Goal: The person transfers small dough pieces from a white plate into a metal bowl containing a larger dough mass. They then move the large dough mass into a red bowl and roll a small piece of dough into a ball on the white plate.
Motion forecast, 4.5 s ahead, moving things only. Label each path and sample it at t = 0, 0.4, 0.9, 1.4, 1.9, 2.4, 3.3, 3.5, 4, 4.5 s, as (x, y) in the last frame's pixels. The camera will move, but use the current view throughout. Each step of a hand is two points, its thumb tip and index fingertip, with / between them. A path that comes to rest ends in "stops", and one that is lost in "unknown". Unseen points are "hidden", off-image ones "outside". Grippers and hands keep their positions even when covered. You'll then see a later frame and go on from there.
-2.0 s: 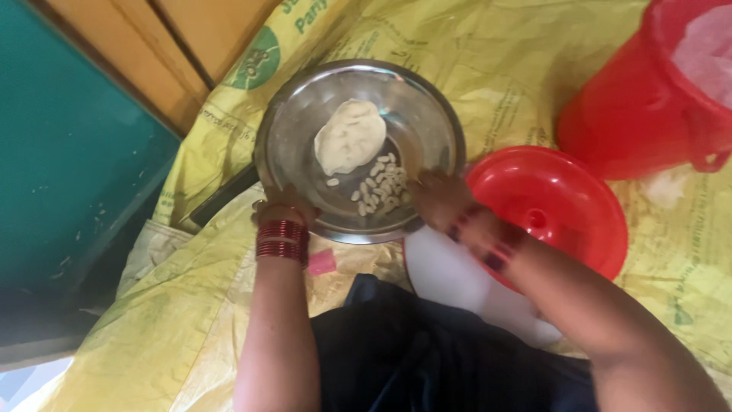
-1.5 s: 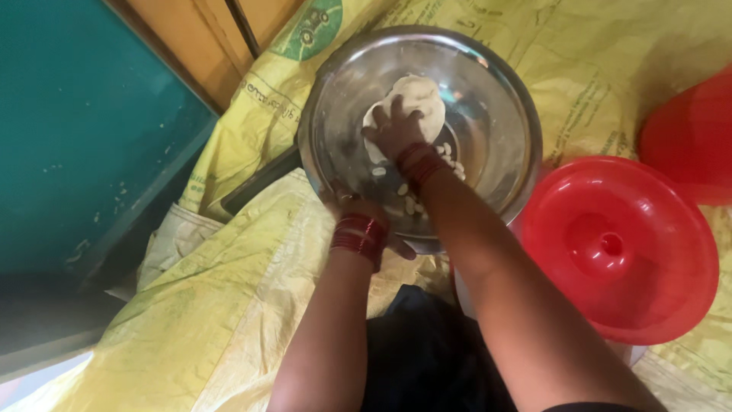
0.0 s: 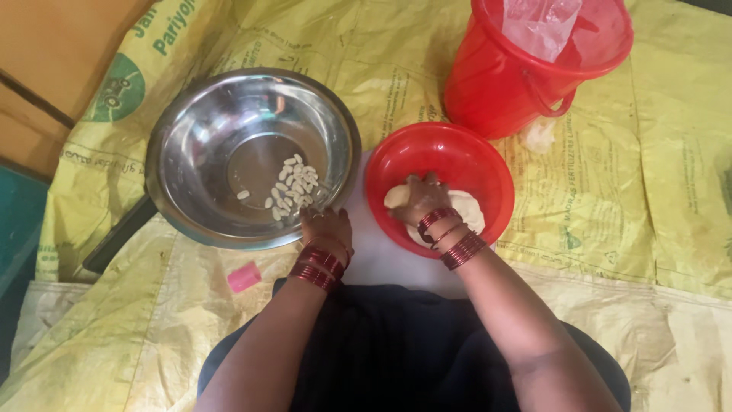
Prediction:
red plastic bowl: (439, 189) (439, 189) (439, 189) (439, 189) (448, 198) (481, 227) (527, 237) (524, 237) (529, 244) (529, 244)
large dough mass: (440, 213) (518, 252) stops
flat wooden boards: hidden (467, 260) (470, 263) (555, 230) (655, 184) (568, 198) (656, 238) (656, 242) (503, 166) (285, 161)
left hand: (348, 251)/(338, 217) (353, 248)/(344, 219) (349, 250)/(344, 234) (351, 250)/(346, 231) (397, 218)/(390, 209) (423, 248)/(430, 228) (467, 240)/(458, 232) (470, 239)/(464, 231) (462, 239)/(441, 200) (313, 165)/(314, 151)
right hand: (390, 209)/(411, 177) (515, 194)/(520, 192) (450, 251)/(457, 223) (551, 251)/(568, 252) (596, 205)/(594, 210) (545, 217)/(542, 222) (606, 242)/(606, 250) (604, 244)/(599, 254) (492, 220)/(504, 206) (516, 80)/(535, 57)

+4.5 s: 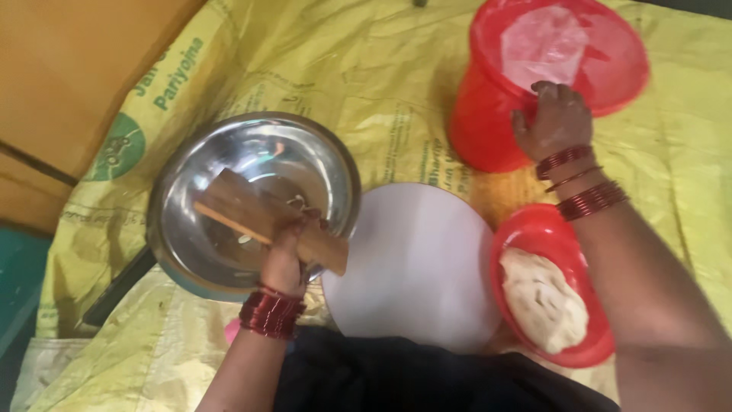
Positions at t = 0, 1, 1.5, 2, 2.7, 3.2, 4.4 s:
red plastic bowl: (552, 286) (552, 286) (552, 286) (543, 270) (525, 173) stops
flat wooden boards: (271, 222) (262, 201) (261, 201) (274, 208) (287, 204) (365, 236) (507, 290)
red plastic bucket: (543, 80) (417, 80) (406, 106) stops
left hand: (302, 221)/(304, 205) (291, 200)/(288, 189) (290, 200)/(290, 189) (305, 205)/(296, 194) (315, 208)/(313, 202) (370, 227)/(386, 227) (425, 362)/(422, 354)
right hand: (517, 114)/(536, 88) (377, 102)/(387, 91) (597, 226)/(618, 204) (570, 344)/(574, 343) (520, 244)/(533, 238) (435, 264)/(443, 229) (503, 314)/(535, 290)

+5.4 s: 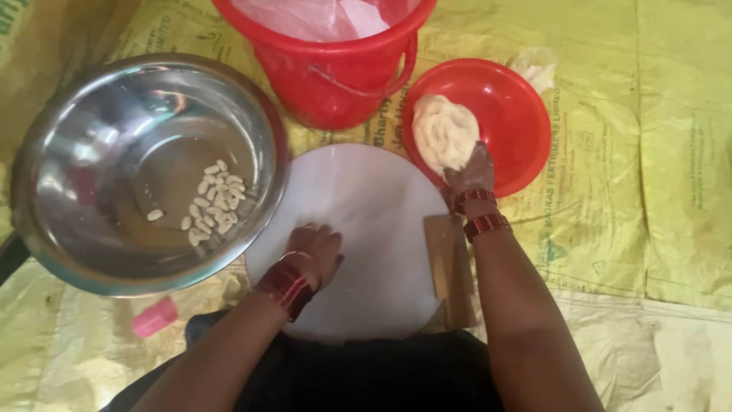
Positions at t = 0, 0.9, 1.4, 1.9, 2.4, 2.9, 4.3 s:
small dough portion: hidden hidden (516, 207) (670, 151) (425, 228) hidden (347, 241)
left hand: (340, 259)/(333, 246) (464, 165)/(472, 150) (460, 176)/(467, 152) (476, 188)/(481, 169) (383, 169)/(443, 155) (297, 233)/(325, 201) (334, 195)/(353, 206)
right hand: (446, 171)/(481, 144) (458, 180)/(464, 165) (519, 194)/(512, 185) outside/(687, 130) (444, 217)/(434, 202) (332, 281)/(329, 233) (428, 179)/(392, 189)

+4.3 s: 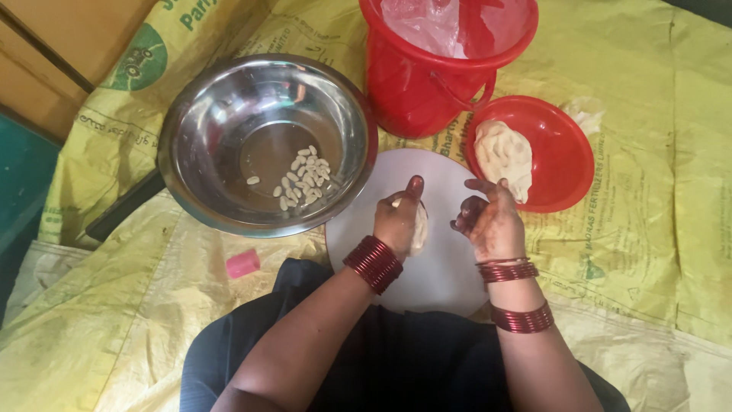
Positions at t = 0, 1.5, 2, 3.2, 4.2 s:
small dough portion: (416, 224) (470, 239) (400, 239) (427, 232) (422, 237)
left hand: (418, 179)/(424, 196) (458, 262)/(453, 211) (379, 178)/(363, 158) (434, 260)/(437, 242) (412, 233)/(421, 213)
right hand: (504, 178)/(466, 184) (509, 194)/(478, 174) (430, 234)/(404, 207) (453, 220)/(409, 188) (419, 257)/(427, 214)

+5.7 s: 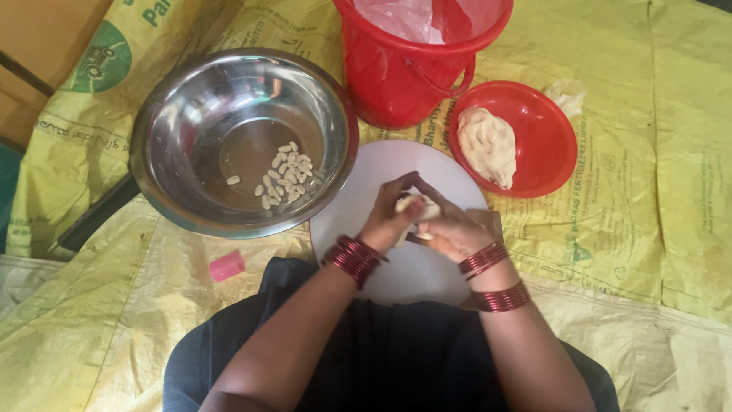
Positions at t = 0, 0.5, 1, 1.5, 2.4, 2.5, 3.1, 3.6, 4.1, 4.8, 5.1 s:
small dough portion: (417, 211) (423, 213) (420, 192) (388, 199) (431, 226) (450, 218) (413, 197) (413, 197) (398, 205) (401, 199) (402, 196)
left hand: (423, 199)/(415, 172) (426, 214)/(401, 165) (375, 176)/(392, 158) (397, 175)/(401, 186) (358, 151)/(341, 126) (336, 141)/(329, 119) (336, 132)/(345, 121) (365, 176)/(353, 164) (365, 156)/(355, 151) (348, 265)/(353, 227) (348, 276)/(352, 228)
right hand: (421, 220)/(407, 182) (444, 194)/(418, 197) (487, 180)/(447, 157) (488, 176)/(438, 167) (465, 189)/(429, 214) (490, 180)/(451, 202) (556, 184)/(506, 160) (436, 138)/(456, 113) (385, 206)/(411, 180) (385, 196)/(415, 179) (400, 151)/(434, 135)

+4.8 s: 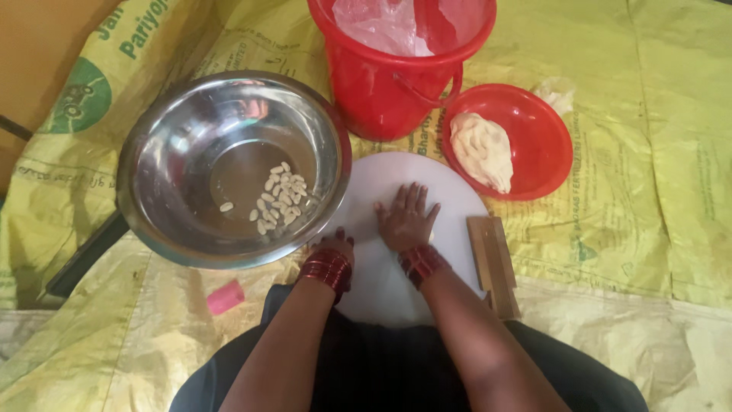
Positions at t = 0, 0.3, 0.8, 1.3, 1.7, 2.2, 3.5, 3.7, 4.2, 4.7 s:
small dough portion: (395, 206) (396, 203) (421, 237) (410, 242) (412, 214) (412, 238) (393, 232) (397, 262) (396, 217) (400, 214)
left hand: (348, 277)/(350, 237) (349, 288)/(349, 239) (335, 246)/(336, 239) (340, 250)/(341, 246) (332, 271)/(335, 254) (343, 250)/(344, 244) (336, 253)/(336, 250) (335, 254)/(335, 250) (338, 261)/(336, 255) (334, 273)/(336, 260)
right hand: (379, 204)/(407, 184) (390, 157)/(423, 138) (371, 226)/(387, 196) (356, 239)/(378, 209) (360, 175)/(387, 155) (358, 235)/(375, 204) (386, 239)/(393, 208) (373, 299)/(383, 257) (375, 183)/(400, 161) (375, 182)/(386, 161)

